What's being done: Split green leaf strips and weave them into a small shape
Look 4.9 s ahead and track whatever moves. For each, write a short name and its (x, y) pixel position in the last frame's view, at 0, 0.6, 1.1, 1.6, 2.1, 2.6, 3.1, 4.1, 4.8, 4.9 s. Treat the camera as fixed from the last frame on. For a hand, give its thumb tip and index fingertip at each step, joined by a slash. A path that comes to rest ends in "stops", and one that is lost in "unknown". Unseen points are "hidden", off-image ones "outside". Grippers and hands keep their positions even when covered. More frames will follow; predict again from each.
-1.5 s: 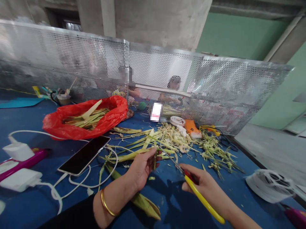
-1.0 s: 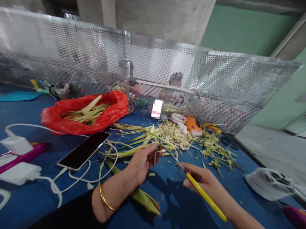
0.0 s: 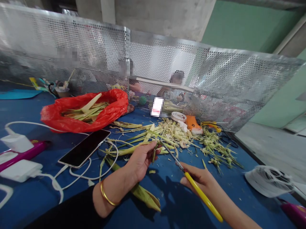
scissors with red and yellow handles: (188, 176) (188, 177) (188, 176) (195, 170) (192, 176) (193, 177) (194, 179) (185, 172) (202, 178) (202, 178)
small woven leaf shape: (155, 151) (154, 151) (155, 152) (151, 154) (164, 156) (164, 157) (164, 159) (177, 166) (170, 162) (170, 160)
left hand: (157, 143)/(157, 144) (155, 142)/(157, 143) (157, 143)/(158, 144) (158, 144)/(157, 148) (165, 153)/(166, 156) (165, 155)/(168, 159) (166, 156)/(165, 163) (176, 161)/(175, 167) (175, 163)/(174, 162) (173, 158)/(172, 159)
right hand: (177, 179)/(175, 174) (178, 180)/(174, 171) (177, 180)/(173, 174) (186, 175)/(182, 158) (187, 187)/(180, 164) (187, 191)/(181, 170) (187, 185)/(183, 183) (184, 164)/(180, 153) (172, 155)/(174, 160) (172, 153)/(173, 156)

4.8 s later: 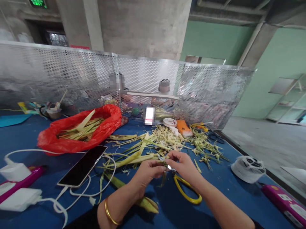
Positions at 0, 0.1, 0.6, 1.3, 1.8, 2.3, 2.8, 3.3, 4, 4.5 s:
small woven leaf shape: (164, 167) (164, 165) (162, 162) (158, 162) (156, 160) (160, 161) (161, 163) (162, 163) (164, 163) (164, 165)
left hand: (168, 167)/(168, 166) (166, 163)/(166, 164) (164, 158)/(162, 159) (161, 156)/(159, 160) (156, 152)/(155, 157) (160, 155)/(157, 158) (166, 162)/(161, 163) (167, 163)/(161, 163) (166, 162)/(163, 164) (167, 164)/(163, 166)
right hand: (165, 160)/(167, 164) (165, 158)/(166, 161) (157, 166)/(159, 174) (158, 169)/(160, 178) (157, 171)/(159, 180) (164, 161)/(164, 167) (166, 163)/(169, 170) (161, 166)/(164, 172) (164, 167)/(166, 170) (162, 169)/(166, 172)

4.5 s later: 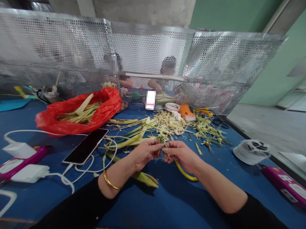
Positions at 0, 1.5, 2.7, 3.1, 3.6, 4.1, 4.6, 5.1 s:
left hand: (167, 145)/(162, 148) (165, 144)/(160, 148) (160, 142)/(157, 146) (164, 144)/(159, 149) (167, 154)/(164, 158) (166, 154)/(163, 158) (162, 136)/(166, 148) (167, 147)/(169, 153)
right hand: (162, 150)/(166, 153) (164, 147)/(166, 153) (155, 152)/(160, 161) (168, 137)/(167, 136) (164, 144)/(170, 148) (162, 145)/(166, 148) (168, 139)/(169, 141) (173, 144)/(166, 138)

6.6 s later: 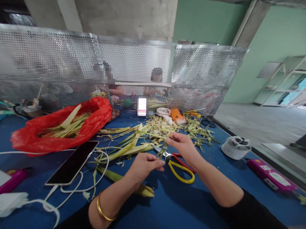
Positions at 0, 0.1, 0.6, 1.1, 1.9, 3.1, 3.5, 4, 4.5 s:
scissors with red and yellow handles: (173, 160) (173, 160) (173, 160) (173, 160) (173, 160) (173, 160) (171, 161) (169, 160) (184, 156)
small woven leaf shape: (164, 150) (164, 149) (174, 128) (193, 116) (201, 106) hidden hidden hidden hidden
left hand: (165, 161)/(164, 167) (165, 161)/(164, 166) (164, 155)/(163, 157) (168, 165)/(167, 164) (166, 168)/(166, 167) (167, 169)/(167, 167) (166, 171)/(168, 169) (135, 148)/(136, 143) (134, 154)/(138, 148)
right hand: (164, 140)/(168, 144) (165, 139)/(169, 143) (176, 129)/(178, 131) (196, 118)/(198, 117) (202, 114)/(206, 112) (164, 149)/(164, 148) (168, 151)/(169, 151) (167, 157)/(166, 156) (161, 136)/(160, 135)

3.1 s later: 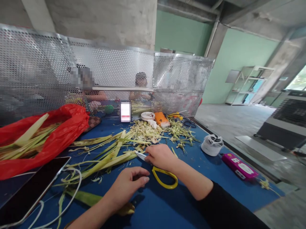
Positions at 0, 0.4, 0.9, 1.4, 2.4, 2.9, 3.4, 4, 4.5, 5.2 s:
scissors with red and yellow handles: (155, 165) (154, 169) (151, 169) (161, 162) stops
long pale green leaf: (120, 160) (120, 160) (120, 160) (122, 160) (127, 152) (126, 147) (127, 146) (133, 148) (128, 156) (134, 153)
left hand: (150, 179)/(151, 177) (149, 181)/(151, 178) (115, 161)/(116, 154) (114, 167)/(120, 160) (128, 148)/(127, 156) (129, 147)/(128, 150) (134, 153)/(134, 153) (135, 155)/(135, 157) (130, 155)/(132, 151) (131, 153)/(130, 154)
right hand: (148, 157)/(148, 156) (152, 158)/(153, 158) (151, 165)/(151, 164) (144, 143)/(144, 142) (136, 167)/(134, 158) (135, 161)/(136, 163) (137, 155)/(139, 158) (139, 154)/(138, 158) (137, 158)/(137, 163) (139, 154)/(139, 160)

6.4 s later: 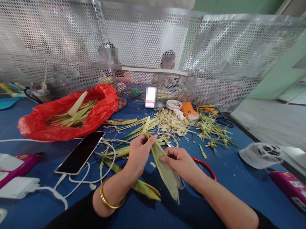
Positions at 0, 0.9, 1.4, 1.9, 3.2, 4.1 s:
scissors with red and yellow handles: (198, 163) (198, 163) (198, 163) (198, 163) (187, 162) (184, 160)
long pale green leaf: (164, 167) (167, 165) (173, 175) (182, 176) (144, 176) (138, 179)
left hand: (157, 135)/(155, 141) (150, 130)/(148, 131) (151, 134)/(149, 136) (145, 132)/(141, 133) (153, 130)/(158, 139) (159, 142)/(163, 143)
right hand: (160, 158)/(167, 164) (162, 155)/(166, 161) (163, 157)/(173, 164) (166, 159)/(177, 164) (201, 174)/(191, 152) (182, 176)/(178, 151)

